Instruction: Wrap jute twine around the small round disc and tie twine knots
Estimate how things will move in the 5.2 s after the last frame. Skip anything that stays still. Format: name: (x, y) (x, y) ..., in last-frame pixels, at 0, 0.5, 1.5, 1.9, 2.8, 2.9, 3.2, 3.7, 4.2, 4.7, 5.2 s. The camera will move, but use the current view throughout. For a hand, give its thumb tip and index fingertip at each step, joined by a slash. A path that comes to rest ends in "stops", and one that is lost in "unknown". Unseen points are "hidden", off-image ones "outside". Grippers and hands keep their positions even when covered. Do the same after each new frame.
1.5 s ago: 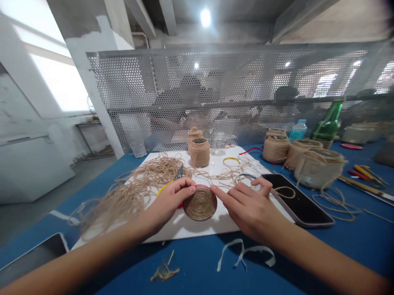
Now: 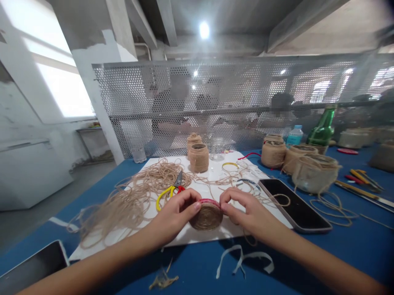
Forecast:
round twine-covered disc with red rim: (206, 215) (211, 220) (194, 212) (194, 208) (204, 217) (202, 216) (203, 211) (206, 214) (210, 232) (207, 217) (205, 215)
long strand of jute twine: (246, 235) (246, 236) (230, 226) (218, 215) (241, 196) (241, 196) (246, 236) (250, 241) (245, 198) (247, 241) (245, 240)
left hand: (203, 202)/(201, 208) (202, 204)/(206, 206) (191, 195)/(188, 202) (194, 195)/(190, 203) (201, 203)/(197, 211) (199, 200)/(196, 208) (197, 200)/(196, 206) (198, 199)/(195, 205) (210, 217)/(208, 222) (203, 205)/(200, 210) (200, 203)/(199, 207)
right hand: (224, 204)/(226, 211) (219, 210)/(218, 218) (221, 207)/(224, 222) (225, 217)/(227, 225) (217, 210)/(209, 215) (217, 210)/(207, 213) (218, 205)/(206, 209) (217, 205)/(211, 211) (214, 219)/(212, 227) (220, 203)/(215, 216) (222, 202)/(213, 210)

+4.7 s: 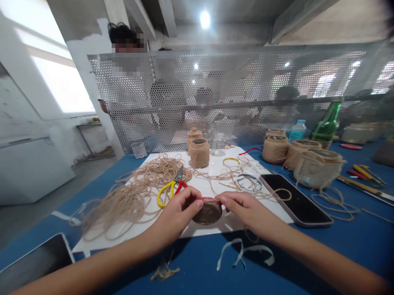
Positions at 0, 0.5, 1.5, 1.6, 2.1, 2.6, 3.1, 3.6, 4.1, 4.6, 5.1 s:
long strand of jute twine: (249, 236) (247, 235) (260, 203) (262, 204) (261, 206) (259, 201) (260, 202) (260, 205) (260, 202) (262, 202) (240, 241)
right hand: (221, 198)/(216, 211) (223, 196)/(214, 205) (222, 206)/(214, 189) (222, 206)/(215, 187) (221, 207)/(212, 204) (218, 211)/(211, 200) (220, 209)/(211, 192) (220, 210)/(208, 208) (221, 210)/(211, 194) (223, 202)/(213, 193) (223, 204)/(213, 197)

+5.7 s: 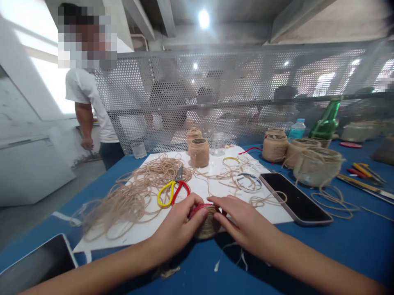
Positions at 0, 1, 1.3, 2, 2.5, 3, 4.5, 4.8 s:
round twine-covered disc with red rim: (206, 223) (206, 211) (208, 210) (207, 216) (205, 205) (210, 209) (209, 212) (207, 218)
long strand of jute twine: (257, 202) (259, 199) (238, 240) (257, 200) (234, 237) (231, 239) stops
left hand: (206, 209)/(204, 213) (199, 199)/(197, 204) (199, 201)/(195, 207) (203, 205)/(203, 208) (197, 193)/(196, 198) (201, 201)/(200, 203) (201, 201)/(201, 203) (205, 208)/(204, 209)
right hand: (217, 215)/(207, 204) (220, 210)/(211, 194) (221, 207)/(210, 199) (219, 213)/(208, 200) (221, 206)/(210, 192) (222, 205)/(208, 195) (219, 208)/(209, 206) (217, 213)/(208, 204)

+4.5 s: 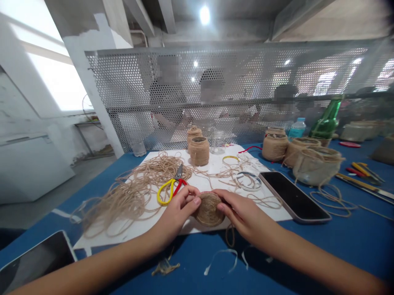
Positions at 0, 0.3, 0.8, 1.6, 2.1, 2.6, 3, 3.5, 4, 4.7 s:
long strand of jute twine: (230, 236) (229, 237) (229, 230) (226, 231) (225, 235) (226, 222) (229, 222) (228, 225) (228, 233) (231, 228)
left hand: (201, 198)/(201, 200) (205, 205)/(204, 206) (204, 202)/(201, 205) (200, 197)/(196, 198) (207, 206)/(204, 208) (202, 199)/(199, 204) (200, 194)/(196, 200) (197, 192)/(195, 197) (201, 201)/(201, 204) (204, 202)/(201, 204)
right hand: (219, 206)/(210, 203) (217, 211)/(208, 202) (220, 207)/(209, 196) (220, 204)/(209, 192) (219, 211)/(207, 201) (226, 206)/(211, 198) (229, 206)/(212, 191) (221, 205)/(212, 191) (221, 204)/(210, 197) (220, 208)/(214, 195)

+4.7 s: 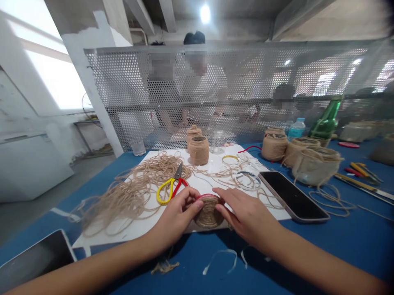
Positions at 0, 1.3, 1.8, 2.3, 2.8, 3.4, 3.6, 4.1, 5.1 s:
round twine-covered disc with red rim: (209, 211) (208, 213) (207, 205) (206, 202) (210, 209) (208, 210) (208, 205) (207, 203) (206, 206)
long strand of jute twine: (231, 227) (226, 231) (227, 229) (225, 226) (223, 223) (222, 224) (225, 219) (222, 218) (279, 219)
left hand: (204, 201)/(201, 203) (204, 202)/(203, 206) (200, 196)/(199, 198) (197, 194)/(197, 193) (204, 203)/(204, 202) (202, 199)/(202, 200) (201, 197)/(200, 197) (199, 196)/(198, 195) (201, 199)/(201, 200)
right hand: (220, 207)/(214, 194) (218, 208)/(209, 201) (219, 204)/(209, 193) (219, 204)/(209, 194) (221, 206)/(212, 204) (219, 207)/(209, 196) (221, 204)/(213, 195) (220, 203)/(211, 196) (219, 208)/(209, 197)

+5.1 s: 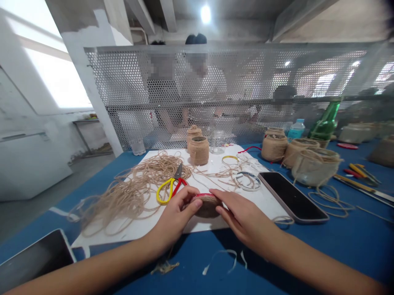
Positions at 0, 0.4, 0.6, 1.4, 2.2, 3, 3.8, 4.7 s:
long strand of jute twine: (280, 220) (279, 221) (279, 222) (225, 209) (224, 203) (222, 208) (221, 192) (225, 204)
right hand: (220, 208)/(210, 197) (221, 205)/(212, 193) (221, 205)/(211, 194) (218, 212)/(209, 198) (220, 207)/(211, 197) (219, 211)/(210, 204) (228, 205)/(211, 196) (218, 208)/(208, 194)

